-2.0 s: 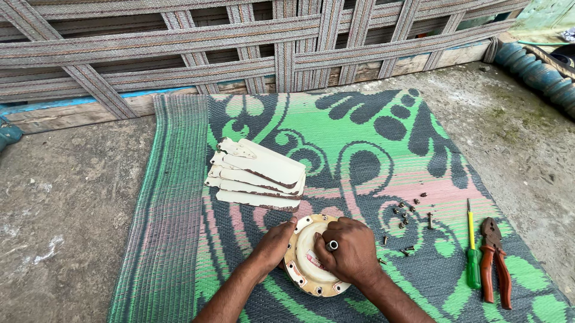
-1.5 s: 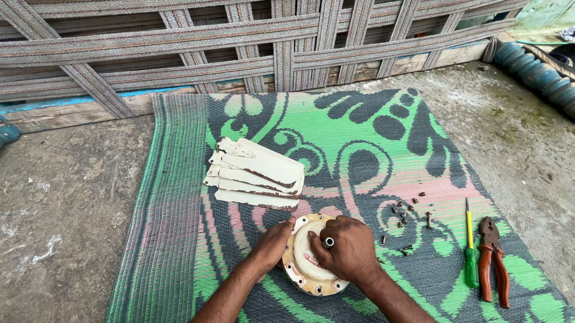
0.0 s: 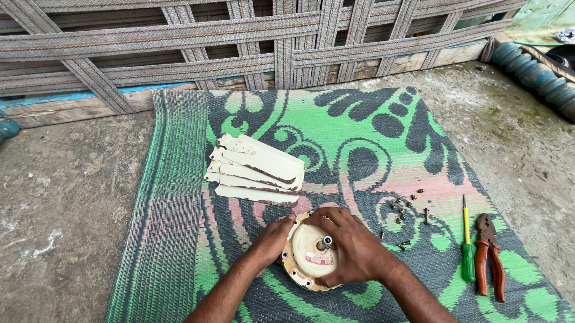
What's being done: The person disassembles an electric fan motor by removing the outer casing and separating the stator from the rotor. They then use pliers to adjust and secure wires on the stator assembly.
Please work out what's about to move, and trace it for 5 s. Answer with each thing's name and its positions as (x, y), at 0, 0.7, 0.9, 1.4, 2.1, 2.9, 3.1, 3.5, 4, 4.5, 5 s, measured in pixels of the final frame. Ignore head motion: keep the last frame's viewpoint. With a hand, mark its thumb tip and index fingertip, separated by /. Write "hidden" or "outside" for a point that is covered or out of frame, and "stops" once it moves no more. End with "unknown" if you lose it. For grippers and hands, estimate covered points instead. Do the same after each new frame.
red-handled pliers: (488, 250) (488, 250) (488, 250) (488, 250) (488, 250) (488, 250) (489, 246) (491, 240) (491, 241) (499, 246) (492, 249)
left hand: (291, 218)/(298, 223) (294, 218)/(303, 229) (293, 230)/(301, 231) (290, 225)/(299, 227) (292, 224)/(289, 222) (298, 225)/(292, 214) (319, 242)/(309, 207) (323, 270)/(320, 223) (358, 281)/(369, 240) (439, 280)/(449, 247) (445, 285)/(460, 247)
right hand: (322, 282)/(307, 218) (317, 284)/(323, 224) (321, 286)/(323, 221) (328, 289)/(320, 226) (318, 278)/(322, 232) (383, 225)/(392, 199) (446, 232)/(478, 222) (454, 258)/(479, 241) (462, 263)/(479, 243) (461, 260)/(478, 245) (450, 245)/(484, 255)

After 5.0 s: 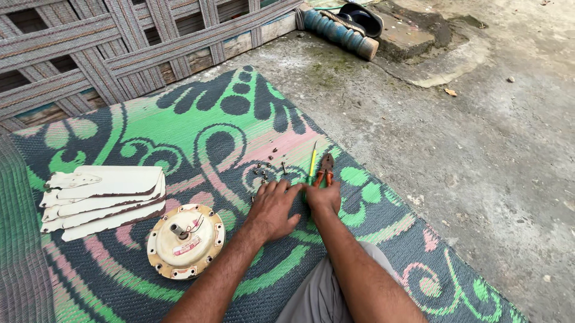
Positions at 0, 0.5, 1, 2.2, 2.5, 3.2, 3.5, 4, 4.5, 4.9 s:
red-handled pliers: (325, 175) (318, 169) (231, 178) (180, 221) (185, 220) (194, 222) (212, 209) (218, 213) (217, 216) (206, 210)
left hand: (296, 218)/(297, 184) (292, 220)/(292, 184) (187, 246)/(149, 204) (207, 262)/(158, 215) (208, 261)/(157, 215) (207, 263)/(160, 215) (200, 263)/(160, 216) (198, 265)/(160, 218) (200, 263)/(158, 216) (161, 230)/(149, 221)
right hand: (302, 185)/(329, 182) (307, 172)/(311, 176) (234, 196)/(239, 180) (208, 224)/(212, 210) (212, 225)/(216, 210) (217, 222)/(221, 212) (232, 211)/(234, 201) (242, 204)/(236, 216) (241, 205)/(236, 208) (229, 217)/(230, 199)

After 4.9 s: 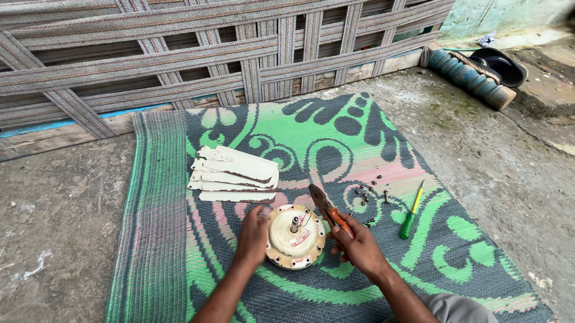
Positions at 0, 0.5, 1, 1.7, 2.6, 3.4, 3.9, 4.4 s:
left hand: (272, 219)/(262, 208) (265, 226)/(266, 235) (267, 224)/(268, 219) (266, 225)/(271, 230) (271, 231)/(271, 229) (273, 232)/(268, 220) (288, 254)/(281, 252) (285, 251)/(278, 251)
right hand: (336, 228)/(336, 212) (337, 228)/(332, 220) (341, 227)/(336, 221) (330, 229)/(339, 210) (330, 227)/(333, 211) (340, 222)/(348, 207) (335, 233)/(345, 217) (337, 229)/(346, 217)

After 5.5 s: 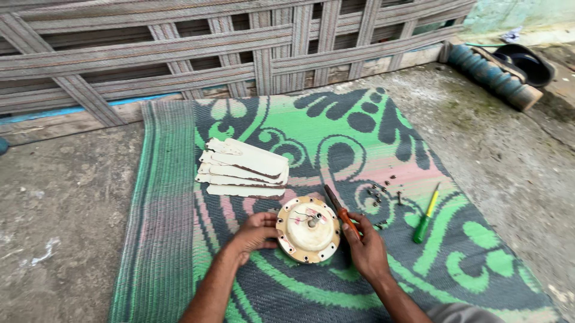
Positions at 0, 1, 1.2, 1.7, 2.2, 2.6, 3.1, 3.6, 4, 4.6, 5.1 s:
cream round fan motor: (308, 229) (312, 233) (311, 238) (307, 238) (309, 241) (309, 233) (304, 234) (303, 236) (304, 241) stops
red-handled pliers: (342, 213) (342, 209) (342, 210) (342, 206) (322, 205) (285, 223) (252, 235) (226, 244) stops
left hand: (283, 232)/(280, 220) (287, 228)/(288, 214) (285, 222)/(286, 219) (281, 215)/(281, 223) (313, 194)/(282, 166) (273, 180)/(271, 173) (246, 226)/(238, 214) (281, 215)/(283, 207) (283, 222)/(291, 216) (283, 220)/(290, 211) (289, 216)/(292, 208)
right hand: (346, 226)/(350, 214) (339, 234)/(349, 214) (339, 234)/(348, 215) (343, 223)/(350, 211) (330, 234)/(331, 208) (313, 255)/(309, 226) (303, 261)/(313, 217) (292, 252)/(315, 208) (291, 254)/(309, 218) (294, 260)/(307, 219) (293, 260)/(307, 218)

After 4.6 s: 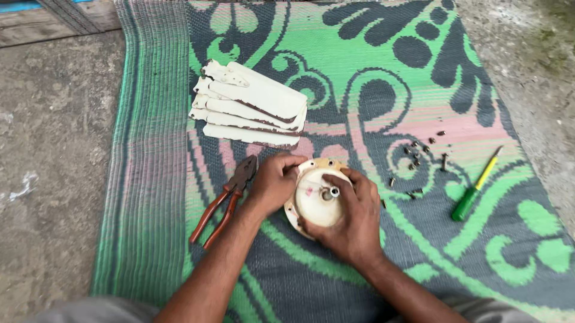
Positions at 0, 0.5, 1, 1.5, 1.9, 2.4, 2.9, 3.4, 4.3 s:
left hand: (297, 169)/(307, 159) (305, 166)/(310, 156) (305, 165)/(312, 157) (306, 164)/(312, 157) (306, 165)/(312, 158) (308, 163)/(315, 157) (310, 167)/(312, 162) stops

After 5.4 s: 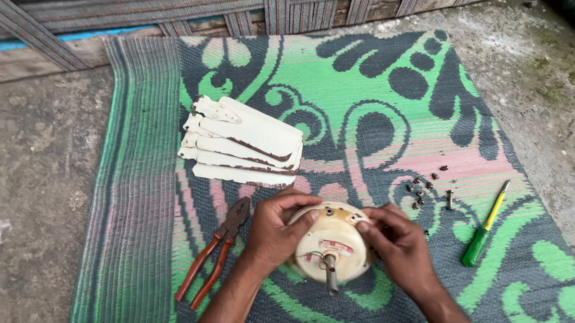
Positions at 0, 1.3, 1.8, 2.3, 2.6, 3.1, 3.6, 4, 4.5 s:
cream round fan motor: (331, 242) (336, 226) (336, 225) (328, 227) (335, 228) (333, 227) (332, 225) (330, 222) (320, 217)
red-handled pliers: (219, 246) (219, 246) (219, 246) (206, 252) (268, 241) (427, 213) (410, 237) (432, 219) (393, 211)
left hand: (317, 214)/(321, 202) (331, 211)/(334, 195) (325, 205)/(327, 191) (319, 207)/(323, 194) (326, 214)/(326, 197) (324, 211)/(328, 195) (325, 209)/(328, 193) (313, 206)/(316, 189) (296, 201)/(299, 185)
right hand: (362, 225)/(359, 215) (366, 212)/(364, 205) (214, 268)/(205, 247) (210, 242)/(214, 241) (171, 242)/(178, 219) (403, 209)/(433, 196) (380, 218)/(410, 217) (408, 206)/(435, 203) (373, 199)/(369, 187)

